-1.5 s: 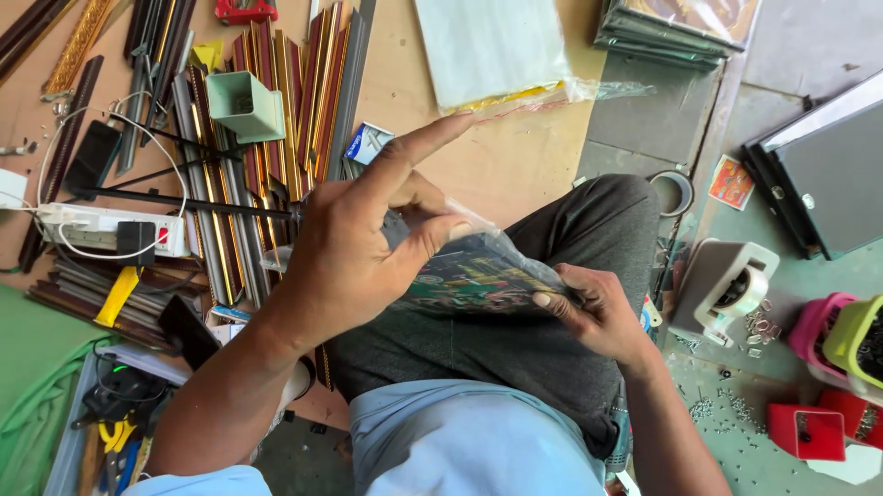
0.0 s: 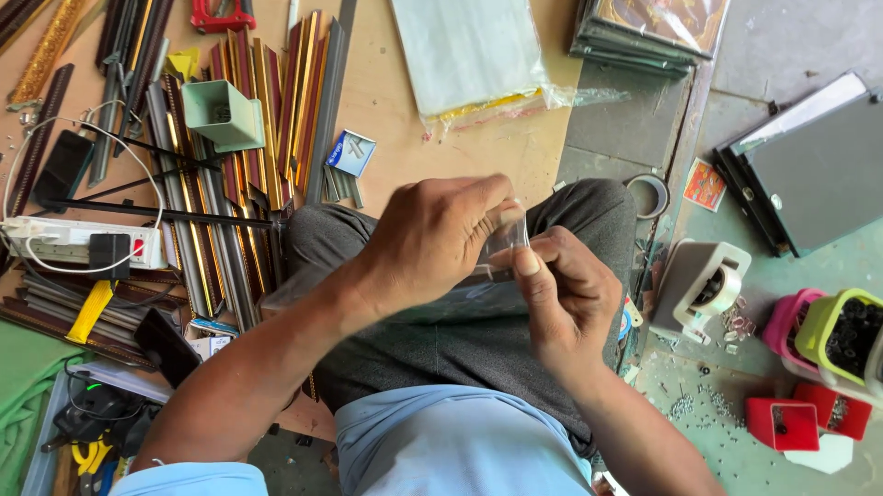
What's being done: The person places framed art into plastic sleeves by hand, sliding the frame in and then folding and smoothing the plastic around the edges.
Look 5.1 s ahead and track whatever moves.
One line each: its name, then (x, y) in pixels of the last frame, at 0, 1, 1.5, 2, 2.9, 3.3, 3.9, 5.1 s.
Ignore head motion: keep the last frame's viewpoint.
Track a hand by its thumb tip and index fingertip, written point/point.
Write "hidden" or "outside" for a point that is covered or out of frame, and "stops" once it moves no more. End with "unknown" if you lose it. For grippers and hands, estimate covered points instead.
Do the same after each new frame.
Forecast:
framed picture in clear plastic sleeve: (435, 292) (505, 295) (497, 287) (468, 295) (513, 274) (489, 267) (483, 271) (568, 278)
left hand: (514, 211)/(492, 213) (528, 233)/(544, 209) (519, 338)/(537, 305) (490, 439)/(510, 423) (516, 388)/(550, 403) (525, 390)/(535, 403) (517, 396)/(554, 394) (446, 191)/(454, 174)
right hand: (525, 254)/(507, 264) (510, 355)/(537, 312) (547, 358)/(583, 316) (772, 333)/(774, 331) (723, 379)/(727, 379) (605, 348)/(588, 311) (531, 383)/(548, 363) (676, 320)/(692, 302)

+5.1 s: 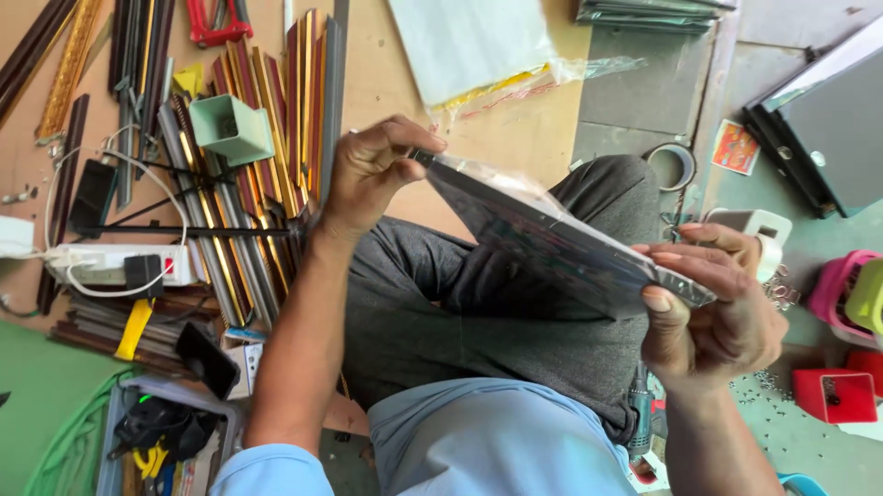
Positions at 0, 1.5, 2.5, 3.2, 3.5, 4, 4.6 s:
framed picture in clear plastic sleeve: (552, 248) (536, 234) (493, 249) (492, 244) (498, 269) (468, 294) (482, 288)
left hand: (431, 173)/(437, 156) (441, 119)/(466, 103) (413, 191)/(411, 188) (418, 181)/(413, 179) (402, 201)/(396, 196) (393, 225)/(385, 227) (403, 233)/(396, 234)
right hand: (653, 281)/(673, 262) (484, 345)/(503, 345) (768, 303)/(768, 295) (750, 322)/(762, 328) (762, 265)/(758, 267) (394, 270)/(410, 255) (425, 269)/(453, 239)

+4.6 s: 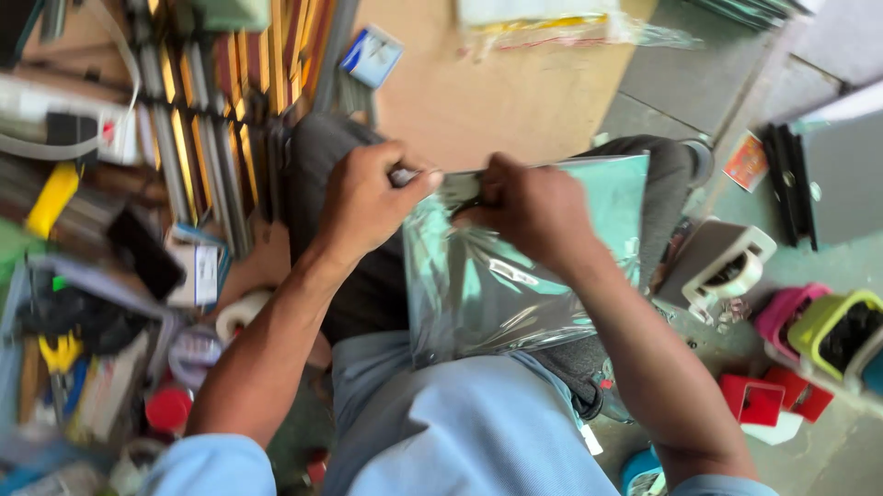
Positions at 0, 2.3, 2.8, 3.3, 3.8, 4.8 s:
framed picture in clear plastic sleeve: (524, 262) outside stops
black-framed goddess picture: (844, 172) (865, 147) (838, 237) (611, 276) (530, 215) (626, 267)
left hand: (437, 180)/(426, 179) (321, 157)/(303, 135) (582, 160)/(581, 88) (597, 219)/(578, 139) (479, 231)/(491, 147) (584, 141)/(574, 95)
right hand: (453, 226)/(489, 198) (821, 203)/(813, 217) outside (758, 250)/(764, 235) (708, 132)/(681, 110) (662, 194)/(711, 155)

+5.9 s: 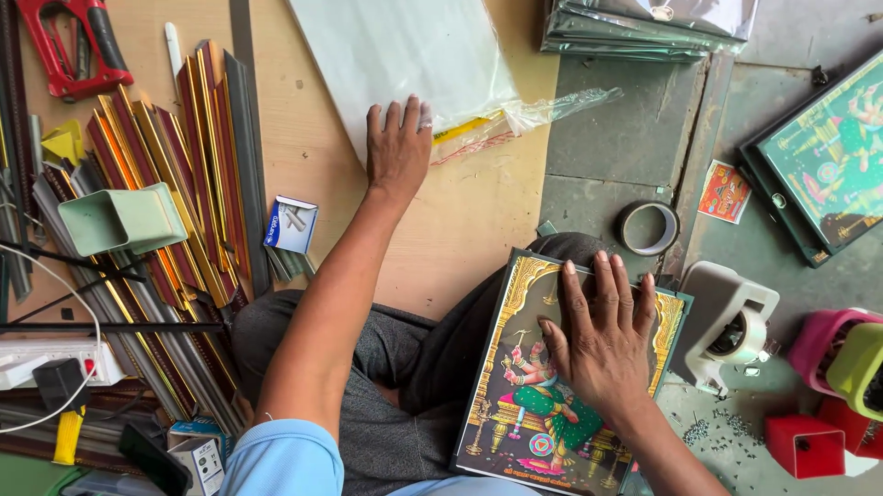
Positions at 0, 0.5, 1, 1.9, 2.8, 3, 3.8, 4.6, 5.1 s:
clear plastic sleeve: hidden (403, 53) (409, 55) (425, 142) (661, 283) (672, 244) (818, 316) outside outside
left hand: (422, 131)/(424, 106) (424, 126)/(422, 132) (445, 151)/(432, 149) (390, 185)/(375, 197) (594, 418)/(570, 407) (538, 324)/(529, 331) (739, 336)/(764, 320) outside (801, 320)/(798, 306)
right hand: (544, 321)/(570, 262) (544, 317)/(570, 259) (545, 316)/(571, 259) (551, 320)/(577, 267) (641, 422)/(635, 395) (716, 347)/(728, 352) (828, 370)/(858, 370) outside outside

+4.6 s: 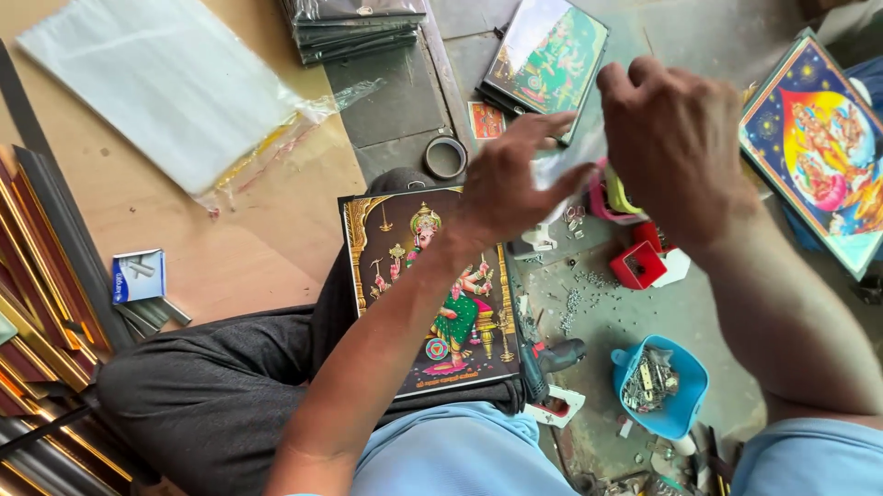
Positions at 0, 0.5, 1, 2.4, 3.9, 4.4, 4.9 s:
clear plastic sleeve: (579, 158) (589, 135) (428, 62) (394, 112) (386, 141) (385, 139) (398, 138)
left hand: (587, 163)/(573, 114) (527, 166)/(523, 160) (353, 122)/(325, 127) (325, 172)/(318, 181) (342, 190)/(322, 182) (320, 198)/(314, 195) (305, 209)/(295, 211)
right hand: (622, 113)/(624, 100) (616, 101)/(637, 99) (518, 114)/(526, 117) (511, 163)/(503, 173) (524, 171)/(500, 177) (520, 173)/(499, 179) (506, 169)/(487, 178)

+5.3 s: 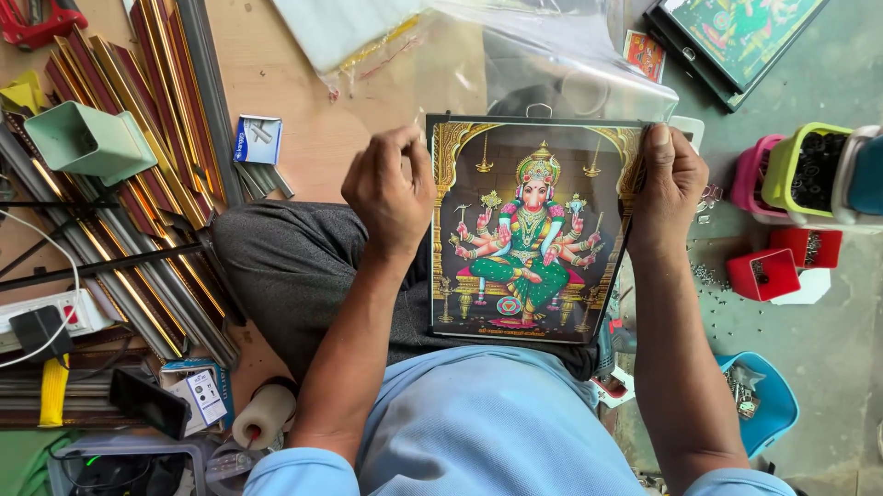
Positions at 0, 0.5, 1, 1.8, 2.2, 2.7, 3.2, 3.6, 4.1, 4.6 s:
black-framed goddess picture: (527, 231) (534, 247) (515, 255) (504, 269) (504, 273) (502, 276) (498, 252) (498, 206) (548, 118) (521, 128)
clear plastic sleeve: (538, 69) (550, 101) (530, 112) (472, 155) (505, 155) (498, 157) (502, 210) (498, 186) (548, 125) (526, 137)
left hand: (417, 135)/(412, 132) (395, 197)/(384, 173) (426, 195)/(432, 201) (484, 191)/(491, 181) (486, 178)/(468, 172) (455, 140)/(464, 155) (403, 267)/(415, 269) (439, 287)/(439, 267) (476, 200)/(480, 178) (478, 213)/(478, 196)
right hand: (665, 128)/(633, 139) (666, 209)/(643, 220) (663, 177)/(638, 181) (608, 254)/(602, 246) (610, 256)/(601, 247) (608, 261)/(600, 248) (587, 285)/(575, 278) (593, 278)/(584, 289) (576, 244)/(560, 248) (571, 248)/(564, 264)

